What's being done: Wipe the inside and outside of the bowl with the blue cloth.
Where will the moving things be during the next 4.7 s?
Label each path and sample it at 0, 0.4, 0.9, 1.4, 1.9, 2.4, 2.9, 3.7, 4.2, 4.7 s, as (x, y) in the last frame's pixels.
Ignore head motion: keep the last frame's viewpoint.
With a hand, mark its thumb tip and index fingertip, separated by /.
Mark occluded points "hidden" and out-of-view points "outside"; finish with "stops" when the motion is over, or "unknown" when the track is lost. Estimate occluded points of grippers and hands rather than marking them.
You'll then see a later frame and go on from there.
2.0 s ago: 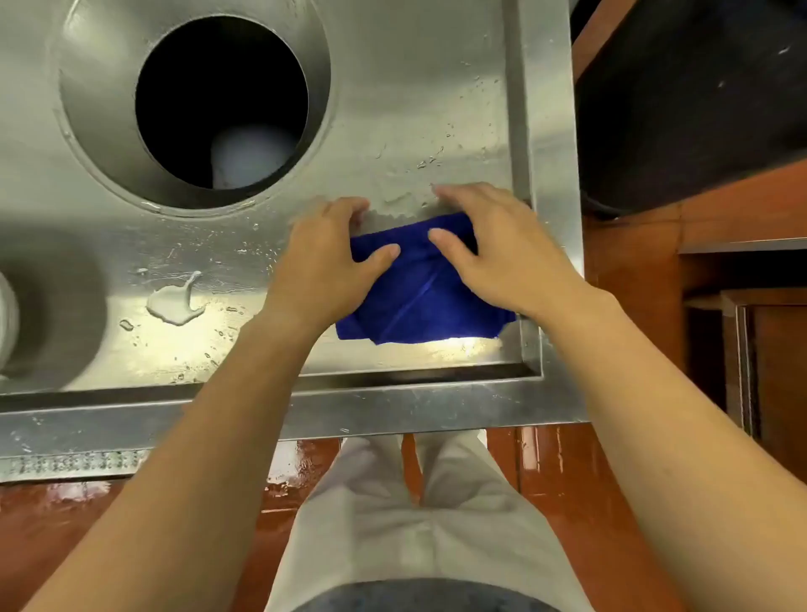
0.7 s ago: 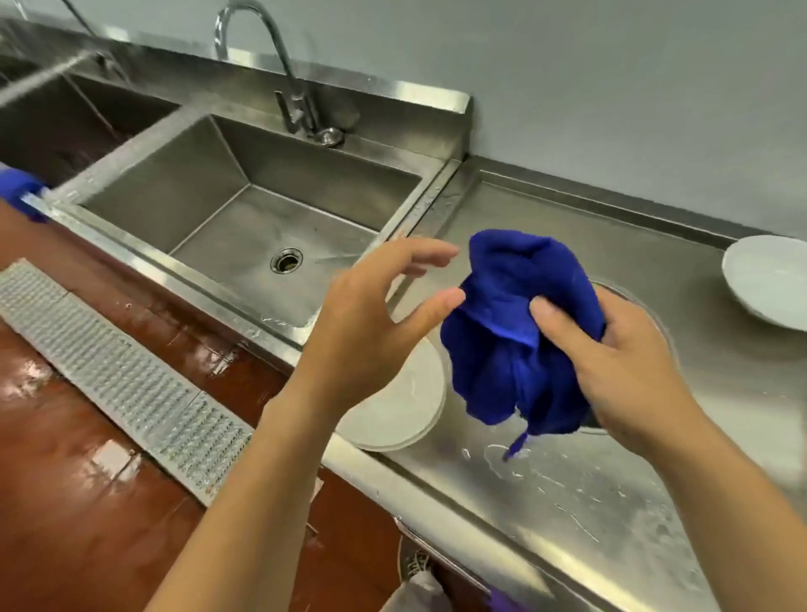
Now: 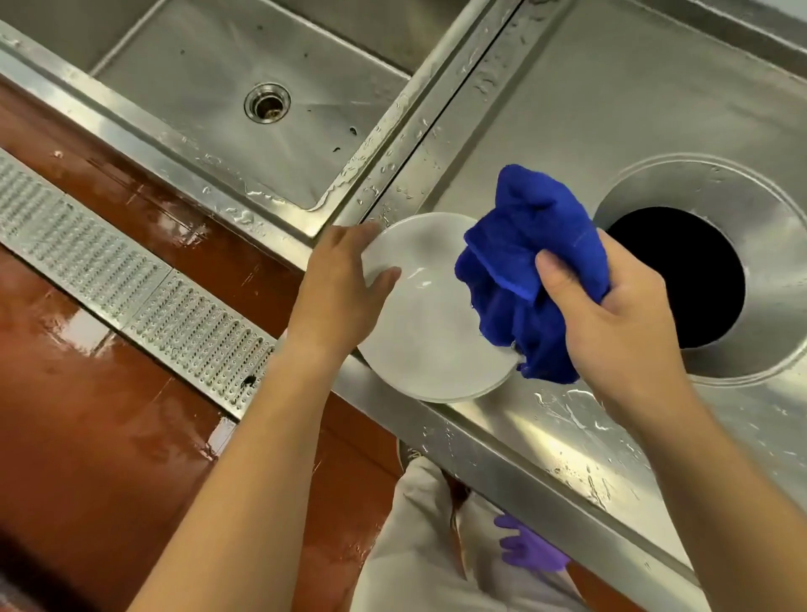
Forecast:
blue cloth: (530, 268) (520, 268) (664, 207) (729, 140) outside outside outside outside outside (671, 108)
white bowl: (435, 307) (432, 307) (444, 244) (730, 240) outside outside outside outside outside (621, 100)
left hand: (397, 268)/(376, 221) (385, 261)/(373, 239) (379, 272)/(377, 188) (678, 181)/(681, 177) outside outside outside outside outside/(743, 134) (538, 64)/(553, 88)
right hand: (540, 253)/(541, 266) (537, 242)/(528, 244) (714, 171)/(705, 158) (725, 204)/(733, 118) outside outside outside outside outside (670, 92)/(664, 114)

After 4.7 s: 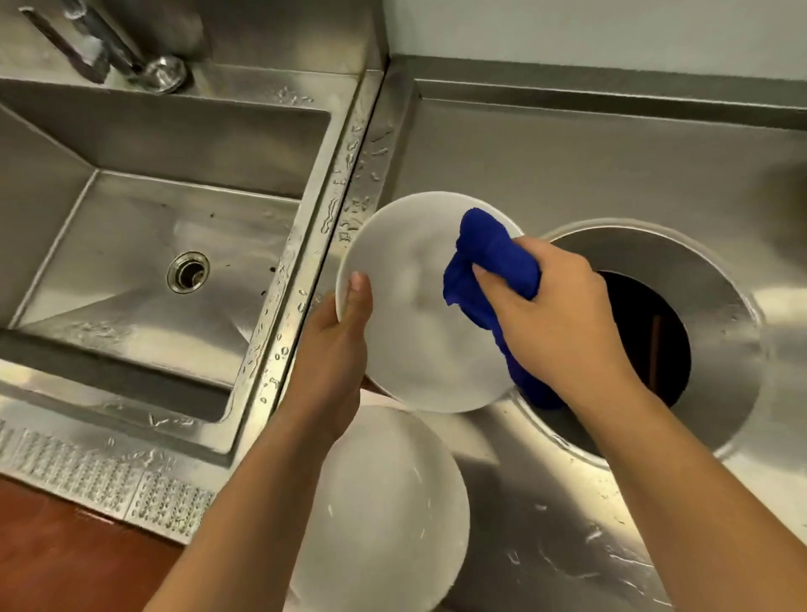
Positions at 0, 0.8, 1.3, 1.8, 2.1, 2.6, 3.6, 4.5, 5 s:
blue cloth: (492, 278) (449, 278) (474, 278) (509, 510) (419, 539) (389, 504) (618, 333) outside outside
white bowl: (431, 303) (410, 301) (408, 310) (408, 310) (408, 310) (408, 310) (408, 310) (408, 310) hidden
white bowl: (381, 511) (381, 511) (381, 511) (381, 511) (381, 511) (357, 515) (703, 439) outside (695, 380)
left hand: (355, 269)/(384, 273) (365, 287)/(370, 294) (293, 199)/(320, 187) outside/(214, 498) (190, 601)/(242, 530) (308, 502)/(300, 479) (509, 423)/(556, 391) outside (500, 364)/(509, 321)
right hand: (485, 261)/(486, 286) (446, 263)/(452, 286) (462, 233)/(486, 272) (477, 454)/(516, 500) (398, 488)/(425, 555) (379, 460)/(379, 491) (601, 351)/(627, 304) outside outside

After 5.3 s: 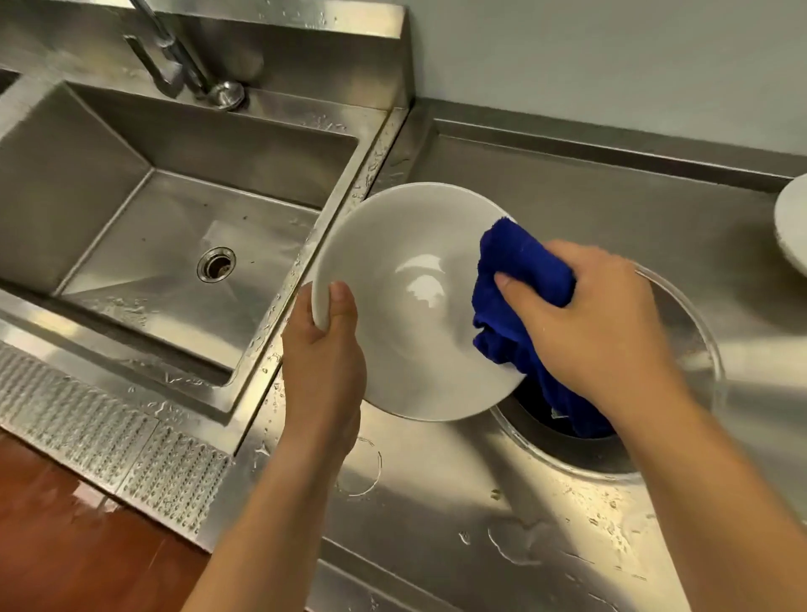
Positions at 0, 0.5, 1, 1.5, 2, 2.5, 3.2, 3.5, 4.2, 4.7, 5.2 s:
blue cloth: (517, 297) (455, 288) (448, 288) (444, 292) (424, 267) outside outside outside outside outside (595, 224)
white bowl: (422, 300) (407, 293) (405, 297) (407, 299) (400, 293) stops
white bowl: (793, 222) (793, 222) (793, 222) (793, 222) (793, 222) (793, 222) (793, 222) outside outside outside (620, 224)
left hand: (334, 279)/(350, 264) (343, 278)/(355, 271) (347, 277)/(354, 278) (348, 284)/(343, 262) (363, 233)/(363, 219) outside outside/(791, 252) outside outside outside (570, 214)/(572, 206)
right hand: (507, 275)/(526, 304) (455, 278)/(454, 298) (448, 279)/(446, 298) (438, 286)/(440, 292) (421, 261)/(413, 252) outside outside outside outside outside (570, 226)/(571, 243)

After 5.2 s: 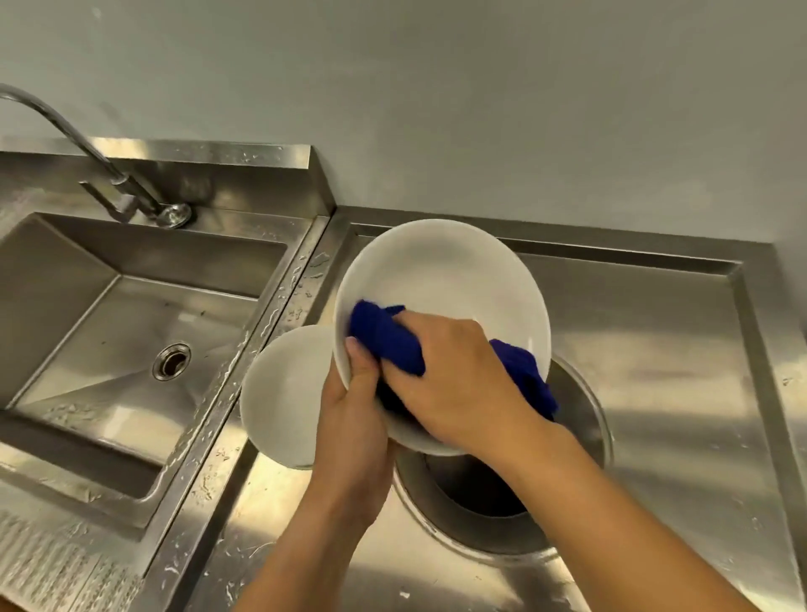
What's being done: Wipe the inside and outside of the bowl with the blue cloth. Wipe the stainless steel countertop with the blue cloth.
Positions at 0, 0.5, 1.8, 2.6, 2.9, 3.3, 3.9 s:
blue cloth: (393, 343) (339, 341) (279, 368) (319, 435) outside outside (272, 589)
white bowl: (441, 331) (275, 362) (302, 391) (298, 384) stops
left hand: (358, 344)/(389, 324) (204, 355)/(239, 343) (250, 390)/(240, 370) (264, 443)/(287, 433) outside/(312, 560) outside/(225, 584) (242, 562)/(247, 513)
right hand: (370, 349)/(379, 360) (338, 347)/(338, 336) (273, 371)/(270, 372) (330, 420)/(340, 371) outside/(330, 578) outside/(275, 606) (304, 607)/(335, 571)

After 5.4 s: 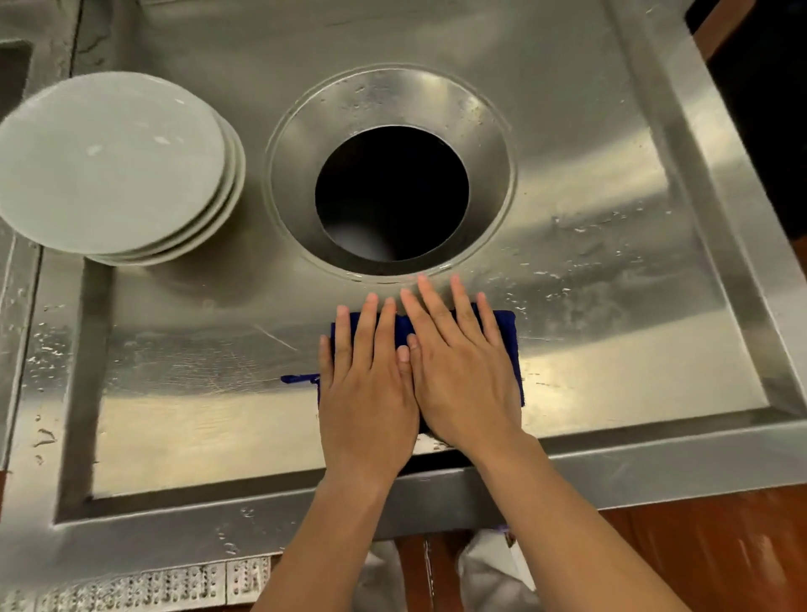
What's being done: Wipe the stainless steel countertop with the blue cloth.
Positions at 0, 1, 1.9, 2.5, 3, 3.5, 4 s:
blue cloth: (416, 360) (598, 249) (546, 34) outside (370, 17) (278, 34) (268, 42)
left hand: (398, 347)/(383, 300) (588, 228)/(566, 193) (536, 4)/outside outside outside (256, 15)/(226, 5) outside
right hand: (414, 337)/(414, 290) (617, 211)/(632, 168) outside outside outside (269, 5)/outside outside

